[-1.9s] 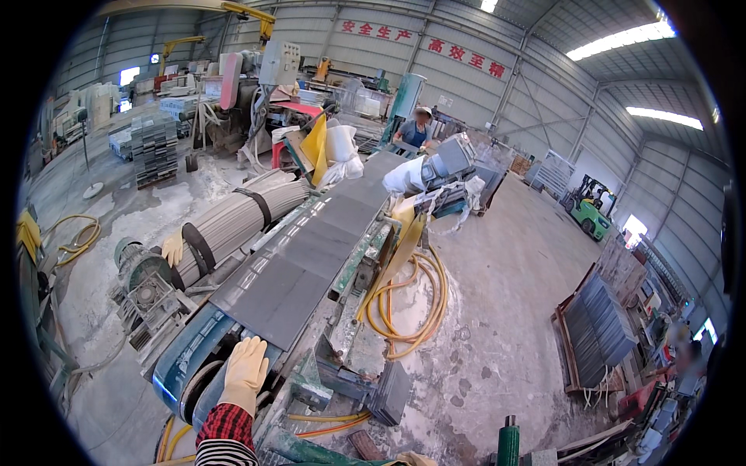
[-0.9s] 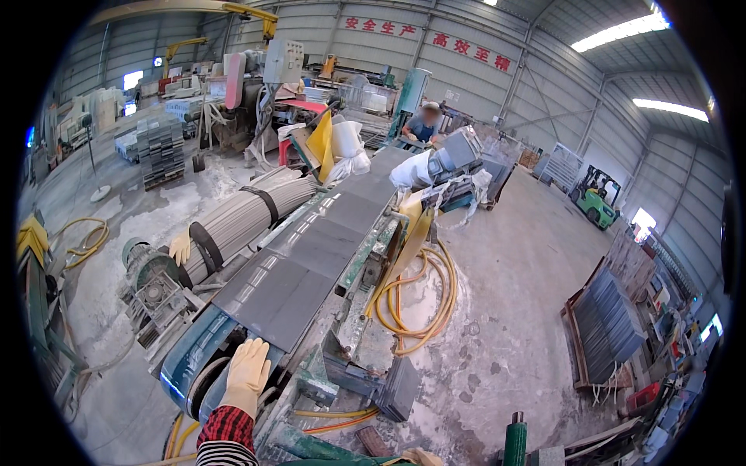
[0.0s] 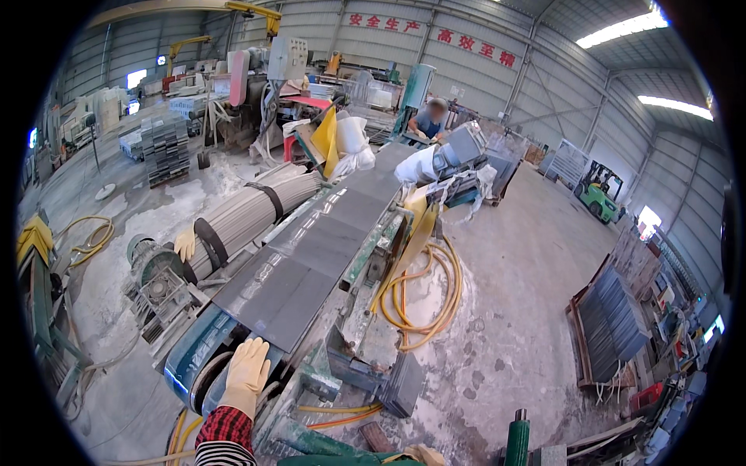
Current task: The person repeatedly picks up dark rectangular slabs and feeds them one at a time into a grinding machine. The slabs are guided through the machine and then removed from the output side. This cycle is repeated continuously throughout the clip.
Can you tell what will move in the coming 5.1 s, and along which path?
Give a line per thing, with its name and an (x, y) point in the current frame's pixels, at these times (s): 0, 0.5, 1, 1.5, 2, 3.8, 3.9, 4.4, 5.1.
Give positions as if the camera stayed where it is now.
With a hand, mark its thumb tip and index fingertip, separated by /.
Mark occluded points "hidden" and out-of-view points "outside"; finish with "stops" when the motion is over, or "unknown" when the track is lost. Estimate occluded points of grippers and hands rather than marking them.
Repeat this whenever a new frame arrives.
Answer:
right hand: (418, 440)/(415, 446) (418, 441)/(415, 448) (419, 442)/(415, 449) (419, 443)/(416, 450) (419, 444)/(415, 451) (417, 446)/(413, 451) (417, 447)/(412, 451) (416, 447)/(412, 451) (412, 458)/(411, 450)

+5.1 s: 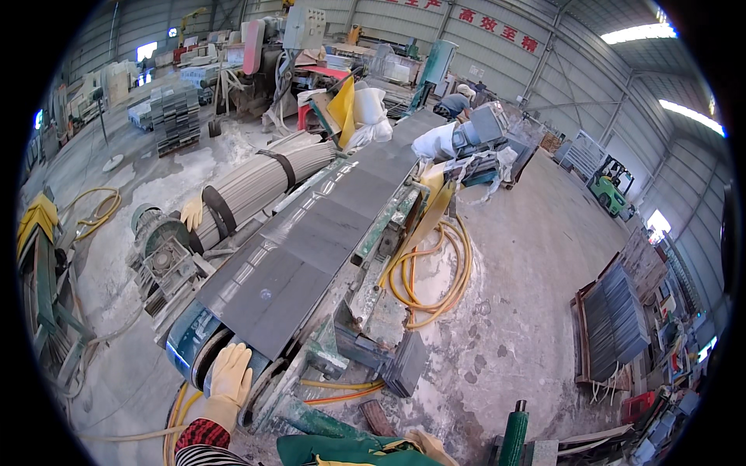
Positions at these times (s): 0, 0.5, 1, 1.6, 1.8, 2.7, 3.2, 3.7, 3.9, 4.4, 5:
dark gray stone slab: (266, 291) (266, 291) (266, 291) (256, 282) (264, 257) (526, 445) hidden hidden hidden outside outside
left hand: (249, 372)/(248, 353) (247, 376)/(245, 357) (236, 368)/(231, 351) (218, 328)/(224, 332) (211, 309)/(217, 310) (345, 372)/(359, 361) outside outside outside outside outside
right hand: (412, 442)/(411, 432) (412, 438)/(410, 433) (409, 442)/(409, 436) (428, 436)/(420, 436) (438, 437)/(430, 436) (453, 432)/(432, 415) outside outside outside outside outside

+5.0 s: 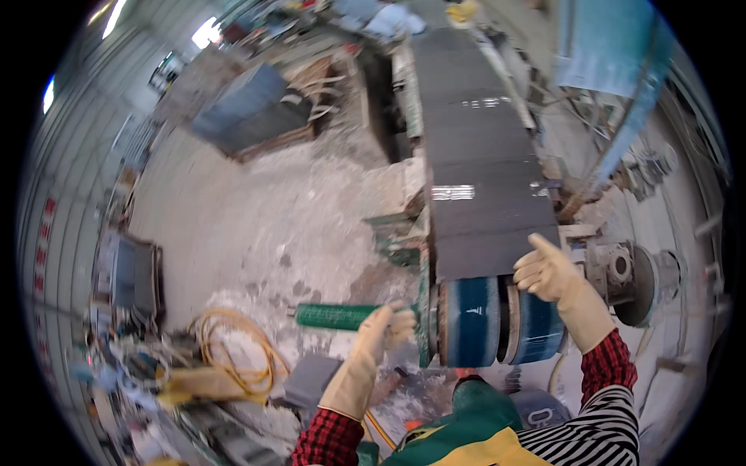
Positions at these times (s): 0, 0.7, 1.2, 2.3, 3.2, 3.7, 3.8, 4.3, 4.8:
left hand: (389, 305)/(399, 304) outside outside outside outside stops
right hand: (532, 240)/(517, 270) (333, 401)/(334, 407) (322, 422)/(329, 424) (333, 428)/(345, 427) (338, 424)/(346, 426) (335, 431)/(345, 428) (335, 431)/(346, 427) (336, 430)/(344, 429) (340, 423)/(349, 419)

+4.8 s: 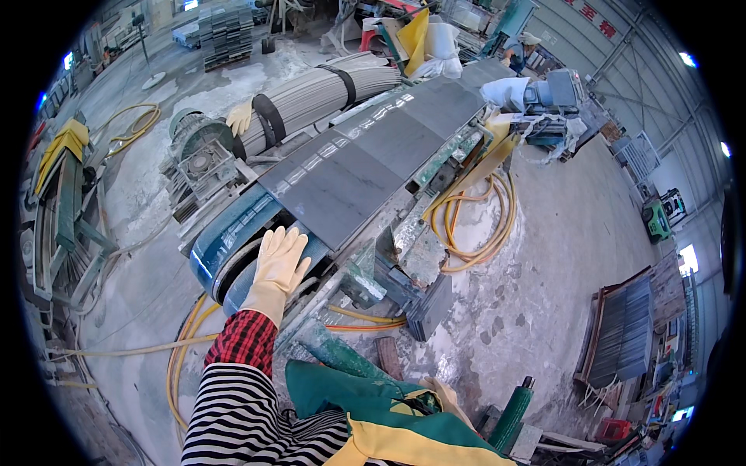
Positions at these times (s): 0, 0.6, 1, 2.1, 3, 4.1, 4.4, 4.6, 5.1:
dark gray stone slab: (328, 195) (328, 195) (328, 195) (328, 195) (328, 195) (324, 187) (408, 246) (497, 364) outside
left hand: (306, 260)/(303, 237) (302, 263)/(300, 242) (299, 265)/(297, 243) (293, 272)/(290, 251) (263, 238)/(255, 233) (275, 207)/(290, 198) (318, 250)/(344, 232) (423, 333)/(438, 323) outside
right hand: (433, 378)/(424, 378) (428, 379)/(423, 380) (427, 379)/(429, 384) (424, 381)/(420, 380) (429, 379)/(425, 381) (442, 378)/(435, 373) (443, 357)/(431, 342) (468, 388)/(466, 364) outside

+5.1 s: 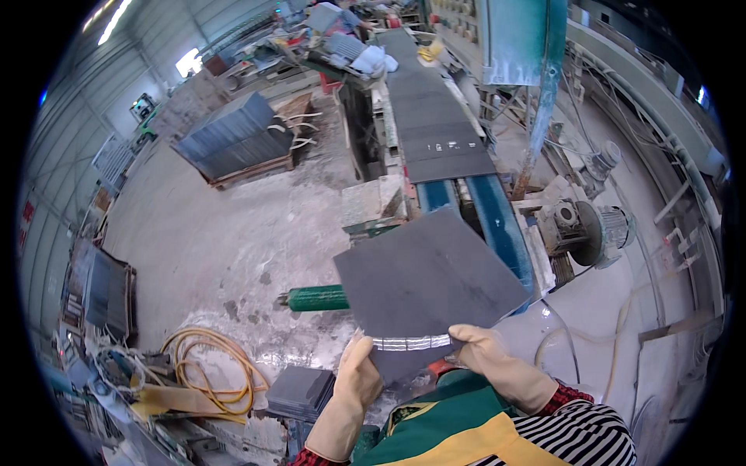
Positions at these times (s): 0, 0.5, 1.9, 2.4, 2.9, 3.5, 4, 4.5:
dark gray stone slab: (425, 285) (473, 220) (453, 214) (453, 214) hidden hidden hidden hidden
left hand: (366, 342)/(375, 330) (335, 324)/(337, 324) (318, 378)/(321, 373) outside outside outside outside outside
right hand: (453, 330)/(444, 329) (479, 254)/(476, 251) (424, 237)/(423, 262) (338, 371)/(344, 385) (326, 407)/(335, 414) (328, 422)/(342, 422) (330, 422)/(336, 422) (328, 426)/(332, 430)

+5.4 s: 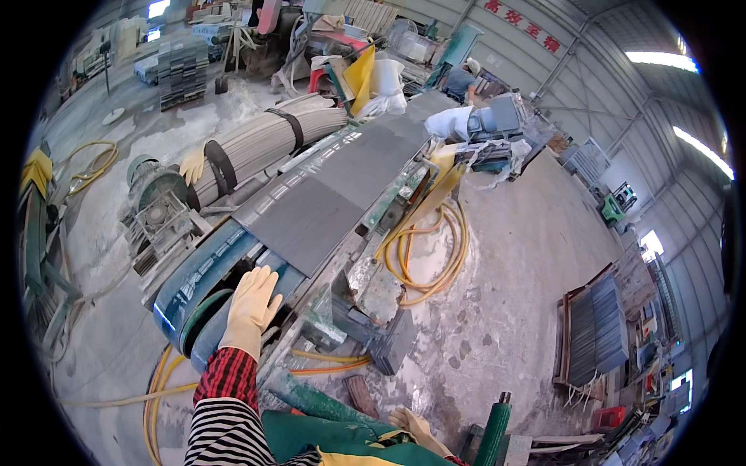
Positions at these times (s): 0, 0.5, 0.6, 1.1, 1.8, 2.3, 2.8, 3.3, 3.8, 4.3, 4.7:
left hand: (278, 296)/(274, 274) (275, 300)/(271, 278) (276, 300)/(272, 278) (272, 303)/(267, 281) (269, 308)/(264, 285) (266, 311)/(263, 287) (263, 313)/(260, 290) (259, 317)/(256, 294) (257, 321)/(252, 298) (255, 324)/(249, 302) (255, 326)/(250, 304)
right hand: (400, 410)/(403, 415) (407, 408)/(400, 411) (408, 408)/(399, 410) (418, 402)/(418, 414) (402, 413)/(409, 414) (399, 415)/(395, 411) (390, 426)/(384, 423) (389, 422)/(383, 423) (388, 423)/(382, 423) (391, 408)/(386, 406) (406, 415)/(401, 413)

